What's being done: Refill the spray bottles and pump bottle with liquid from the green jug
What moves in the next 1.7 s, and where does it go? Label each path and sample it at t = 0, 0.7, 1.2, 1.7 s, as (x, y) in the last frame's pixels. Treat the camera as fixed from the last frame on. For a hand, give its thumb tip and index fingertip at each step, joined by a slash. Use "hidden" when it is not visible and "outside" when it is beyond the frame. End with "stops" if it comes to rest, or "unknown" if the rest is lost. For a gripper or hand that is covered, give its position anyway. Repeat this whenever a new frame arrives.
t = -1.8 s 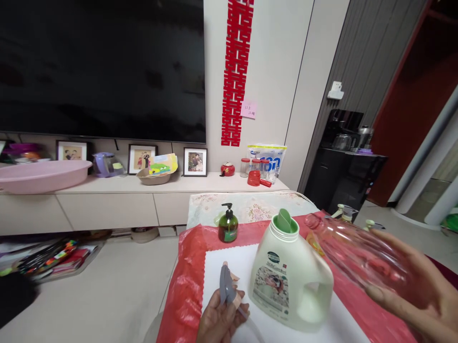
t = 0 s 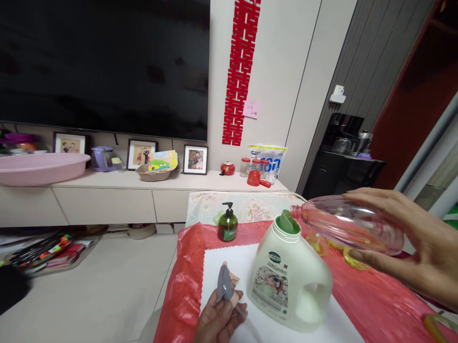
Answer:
clear pink spray bottle body: (351, 224) (353, 219) (349, 216) (343, 213)
left hand: (230, 301)/(229, 277) (231, 301)/(231, 288) (229, 302)/(229, 282) (230, 301)/(231, 288)
right hand: (355, 246)/(347, 199) (359, 246)/(346, 197) (356, 237)/(340, 194) (349, 232)/(329, 190)

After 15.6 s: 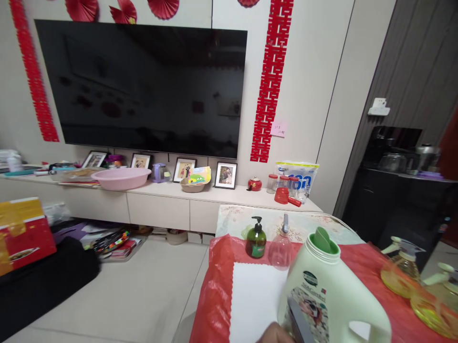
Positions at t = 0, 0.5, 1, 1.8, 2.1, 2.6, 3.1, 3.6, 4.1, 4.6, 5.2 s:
clear yellow spray bottle body: hidden hidden hidden (372, 249) (370, 245) (365, 242) (364, 239) (367, 237) (367, 235) (368, 233) (366, 228)
gray and green spray head with tube: (301, 322) (244, 249) (257, 276) (259, 278) stops
left hand: (295, 330)/(285, 317) (247, 258)/(246, 257) (265, 280)/(263, 280) (267, 283)/(266, 284) stops

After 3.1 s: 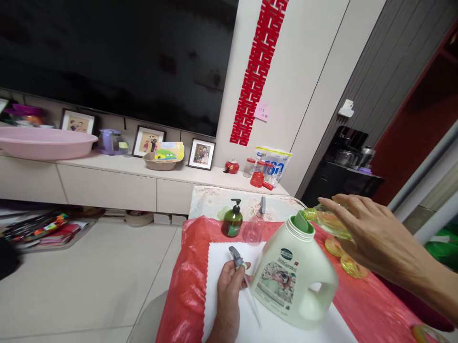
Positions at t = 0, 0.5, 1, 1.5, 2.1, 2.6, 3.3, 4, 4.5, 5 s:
clear yellow spray bottle body: (333, 220) (336, 219) (337, 217) (338, 215) (338, 211) (336, 208) (335, 204) (366, 322) outside (271, 322)
left hand: (244, 261)/(242, 261) (244, 262)/(242, 262) (244, 261)/(242, 261) (245, 261)/(242, 262) (245, 262)/(242, 262) (245, 261)/(242, 262) (244, 261)/(242, 261) (237, 257)/(235, 258) (235, 256)/(233, 257) (242, 263)/(243, 259)
right hand: (342, 226)/(322, 202) (351, 225)/(325, 201) (351, 222)/(325, 200) (354, 219)/(326, 199) (353, 213)/(325, 197) (347, 209)/(321, 199) (342, 210)/(315, 201) (350, 340)/(347, 267) outside/(298, 320) (264, 338)/(276, 288)

